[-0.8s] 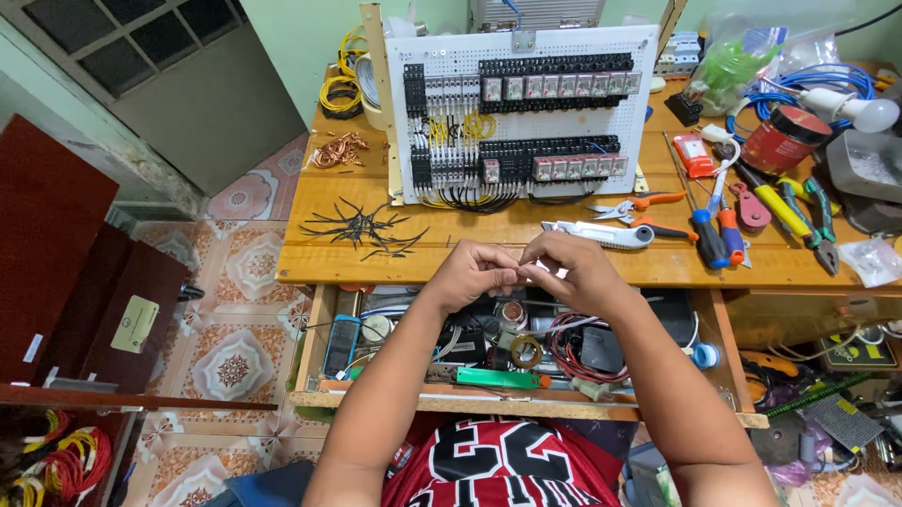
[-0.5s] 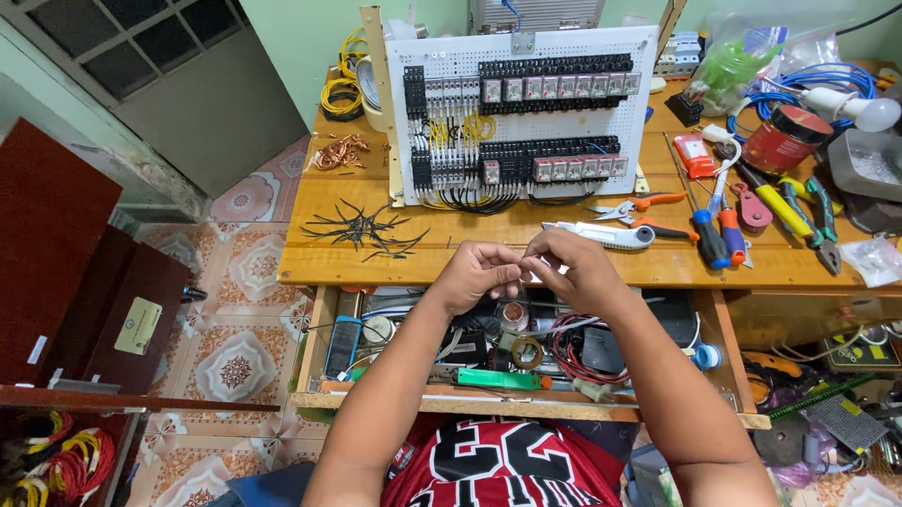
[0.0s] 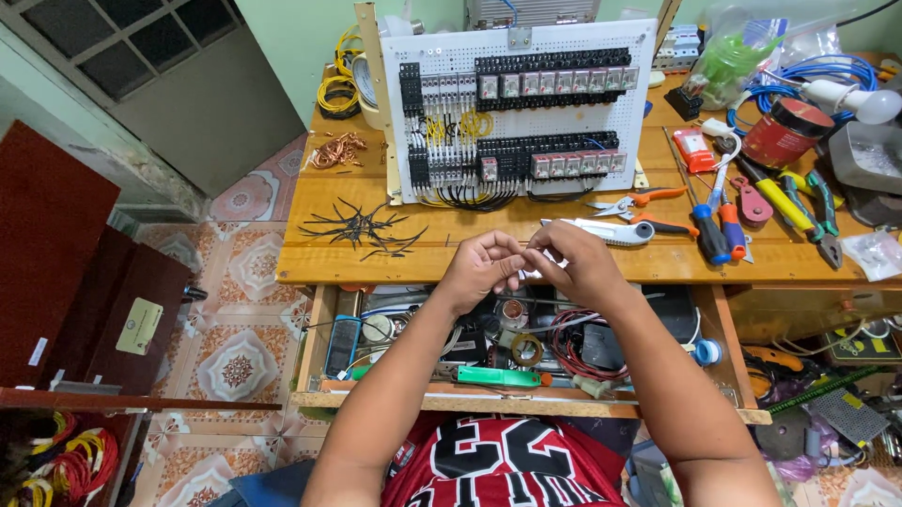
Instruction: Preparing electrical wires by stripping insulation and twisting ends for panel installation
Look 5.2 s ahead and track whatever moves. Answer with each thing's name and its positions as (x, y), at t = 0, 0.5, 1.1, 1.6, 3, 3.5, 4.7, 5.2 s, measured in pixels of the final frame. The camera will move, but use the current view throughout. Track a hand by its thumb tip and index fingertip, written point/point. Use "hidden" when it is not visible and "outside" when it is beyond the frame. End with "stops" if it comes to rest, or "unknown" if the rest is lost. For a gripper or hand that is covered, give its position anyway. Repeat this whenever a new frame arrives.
thin black wire with stripped copper end: (524, 255) (523, 255) (521, 259) (525, 255) (497, 254) (497, 251) (503, 251) (492, 247)
left hand: (523, 260)/(520, 250) (524, 261)/(524, 249) (524, 265)/(534, 262) (526, 253)/(533, 251) (498, 240)/(502, 241) (493, 236)/(497, 235) (510, 247)/(508, 247) (488, 226)/(487, 225)
right hand: (527, 249)/(531, 253) (531, 252)/(530, 249) (525, 255)/(533, 258) (528, 245)/(532, 246) (508, 256)/(510, 255) (519, 243)/(520, 239) (511, 235)/(509, 233) (503, 243)/(500, 236)

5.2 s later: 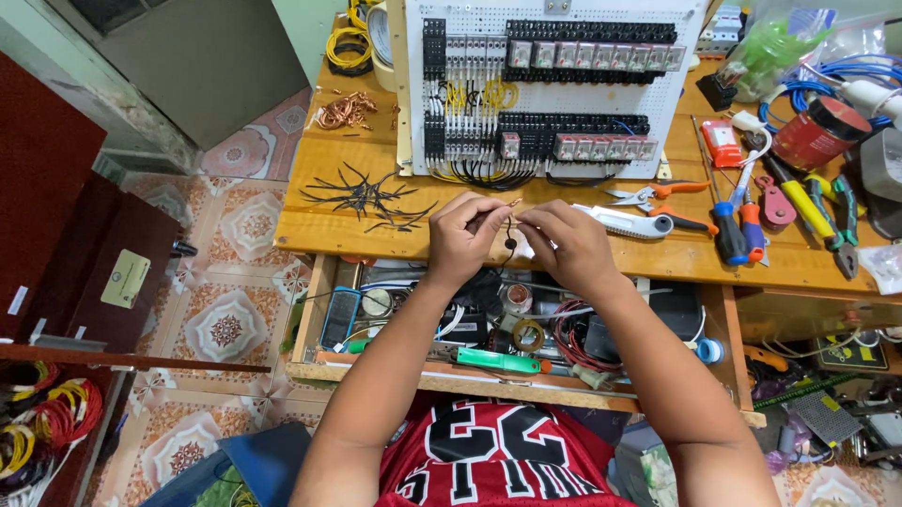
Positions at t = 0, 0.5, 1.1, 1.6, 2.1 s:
left hand: (509, 205)/(507, 204) (519, 222)/(519, 220) (503, 210)/(505, 209) (518, 224)/(521, 224) (511, 210)/(511, 209)

